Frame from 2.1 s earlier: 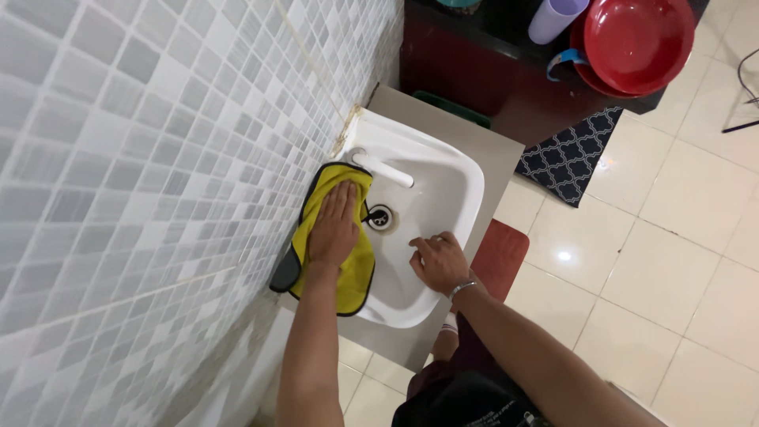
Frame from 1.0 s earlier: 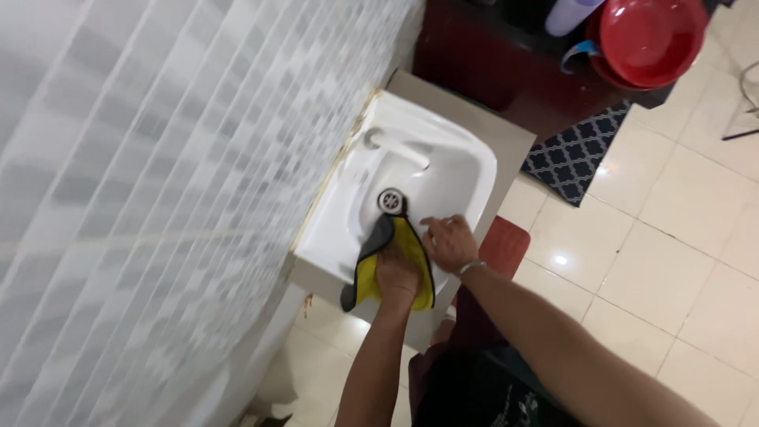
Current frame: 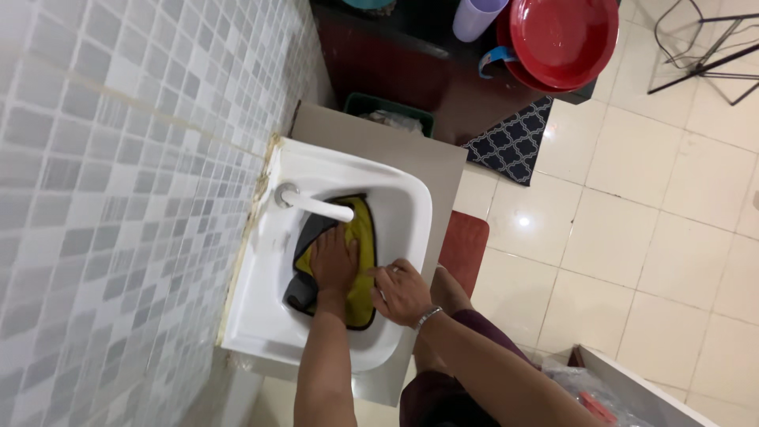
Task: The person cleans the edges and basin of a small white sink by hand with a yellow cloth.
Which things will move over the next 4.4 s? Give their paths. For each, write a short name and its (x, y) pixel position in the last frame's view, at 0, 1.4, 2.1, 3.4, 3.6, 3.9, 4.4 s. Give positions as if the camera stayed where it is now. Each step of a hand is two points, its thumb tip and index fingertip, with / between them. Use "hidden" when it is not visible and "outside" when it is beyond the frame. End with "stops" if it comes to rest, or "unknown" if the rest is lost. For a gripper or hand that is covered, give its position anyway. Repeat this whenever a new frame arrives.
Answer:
yellow cloth with dark trim: (339, 261) (444, 248) (414, 335) (388, 348) (418, 328) (442, 257) (444, 215)
left hand: (357, 241)/(342, 220) (463, 217)/(433, 212) (427, 346)/(401, 332) (362, 390)/(342, 375) (415, 354)/(394, 338) (462, 288)/(434, 273) (464, 226)/(430, 222)
right hand: (376, 287)/(372, 273) (535, 221)/(524, 198) (435, 347)/(415, 335) (412, 347)/(367, 342) (443, 326)/(399, 317) (477, 275)/(436, 250) (473, 208)/(447, 177)

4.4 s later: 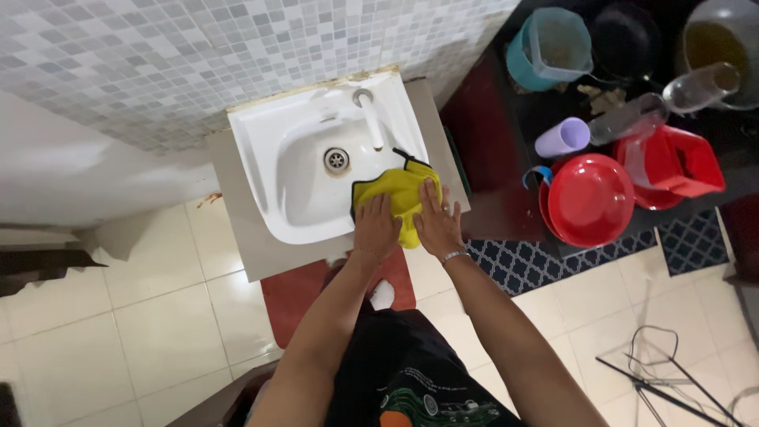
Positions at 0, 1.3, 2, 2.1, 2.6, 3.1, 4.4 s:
yellow cloth with dark trim: (397, 199) (378, 162) (384, 204) (384, 215) (347, 206) (338, 173) (327, 228)
left hand: (399, 218)/(386, 194) (384, 178)/(361, 168) (371, 229)/(356, 215) (365, 234)/(348, 215) (328, 215)/(308, 210) (324, 169)/(307, 153) (305, 258)/(298, 226)
right hand: (415, 216)/(424, 183) (376, 147)/(366, 109) (392, 208)/(395, 198) (388, 218)/(391, 201) (347, 213)/(358, 197) (327, 166)/(333, 141) (315, 237)/(320, 216)

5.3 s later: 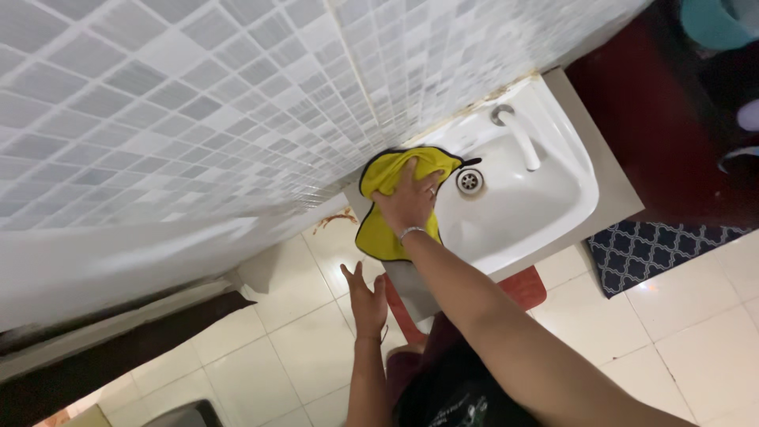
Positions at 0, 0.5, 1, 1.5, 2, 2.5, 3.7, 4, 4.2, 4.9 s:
yellow cloth with dark trim: (401, 199) (400, 232) (429, 297) (465, 261) (459, 191) (479, 220) (550, 170) (541, 147) (547, 162) (491, 273)
left hand: (382, 274)/(358, 260) (386, 304)/(370, 282) (405, 320)/(402, 296) (450, 276)/(447, 262) (448, 202)/(431, 184) (469, 241)/(457, 239) (562, 189)/(540, 182) (537, 184)/(524, 179) (538, 206)/(529, 201) (447, 318)/(432, 303)
right hand: (372, 191)/(415, 154) (388, 244)/(394, 204) (436, 312)/(427, 278) (457, 264)/(454, 245) (445, 191)/(440, 166) (475, 230)/(467, 210) (540, 168)/(530, 125) (521, 145)/(514, 97) (532, 161)/(525, 116) (503, 262)/(508, 241)

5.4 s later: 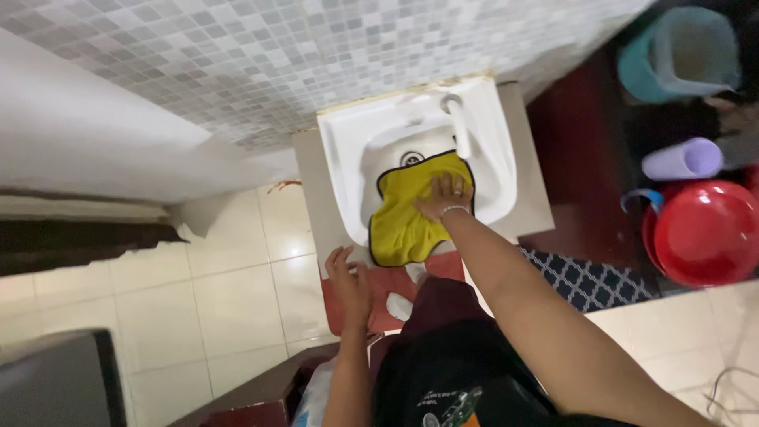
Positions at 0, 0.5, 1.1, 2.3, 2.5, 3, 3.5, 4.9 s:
yellow cloth with dark trim: (420, 206) (397, 188) (367, 245) (374, 156) (358, 173) (341, 226) (373, 232) (384, 258)
left hand: (360, 263)/(353, 247) (315, 273)/(306, 262) (287, 283)/(283, 267) (270, 217)/(275, 203) (275, 217)/(285, 207) (295, 214)/(306, 211) (315, 252)/(329, 251) (342, 278)/(352, 260)
right hand: (414, 201)/(436, 175) (379, 176)/(396, 156) (355, 261)/(368, 225) (397, 129)/(426, 143) (346, 163)/(373, 151) (329, 252)/(351, 238) (371, 240)/(403, 253) (368, 267)/(388, 250)

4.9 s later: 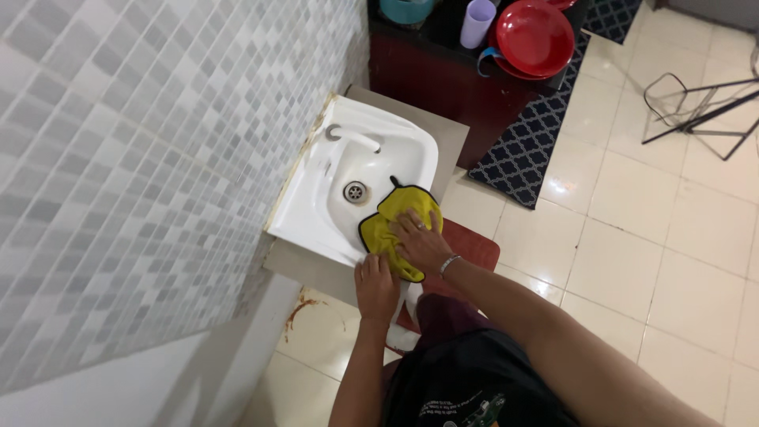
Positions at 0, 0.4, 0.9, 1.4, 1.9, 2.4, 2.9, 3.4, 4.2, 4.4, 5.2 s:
yellow cloth with dark trim: (400, 230) (400, 223) (370, 176) (367, 174) (414, 190) (422, 185) (365, 183) (358, 176) (408, 185) (407, 187) (333, 204)
left hand: (394, 271)/(384, 253) (391, 254)/(384, 249) (366, 188)/(340, 186) (369, 180)/(343, 183) (421, 213)/(398, 209) (411, 200)/(389, 197) (356, 184)/(328, 188) (338, 174)/(318, 169) (411, 187)/(388, 190) (406, 198)/(380, 202) (287, 211)/(258, 214)
right hand: (399, 247)/(395, 223) (405, 210)/(409, 192) (370, 168)/(355, 148) (367, 169)/(347, 151) (424, 185)/(412, 174) (417, 156)/(407, 150) (359, 170)/(336, 153) (343, 166)/(328, 160) (415, 175)/(398, 169) (419, 175)/(399, 166) (373, 174)/(351, 164)

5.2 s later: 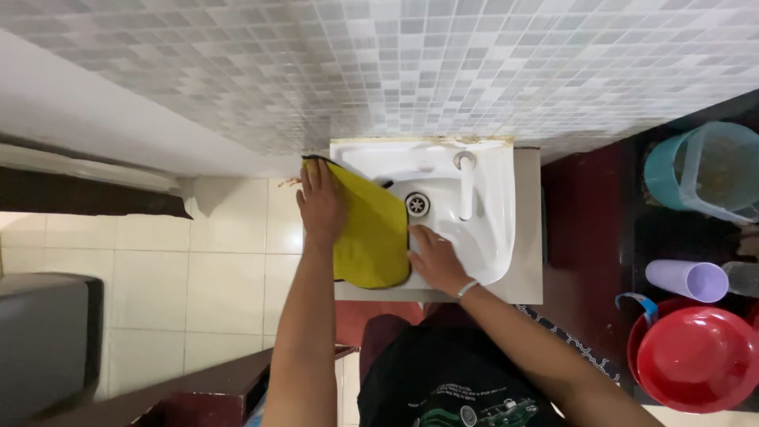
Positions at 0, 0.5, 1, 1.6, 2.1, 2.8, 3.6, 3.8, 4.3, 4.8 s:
yellow cloth with dark trim: (363, 225) (360, 212) (358, 201) (349, 226) (346, 207) (359, 250) (405, 292) (425, 295) (414, 247) (408, 224)
left hand: (337, 183)/(322, 157) (345, 196)/(330, 181) (344, 170)/(334, 159) (343, 214)/(324, 188) (338, 173)/(328, 163) (349, 251)/(335, 238) (392, 325)/(367, 309) (400, 304)/(394, 283) (412, 250)/(405, 227) (413, 214)/(411, 197)
right hand: (410, 254)/(413, 226) (444, 248)/(445, 231) (445, 269)/(448, 257) (432, 276)/(434, 268) (421, 278)/(424, 273) (428, 306)/(433, 287) (463, 317)/(468, 289) (475, 306)/(489, 283) (436, 255)/(454, 241) (419, 223)/(433, 199)

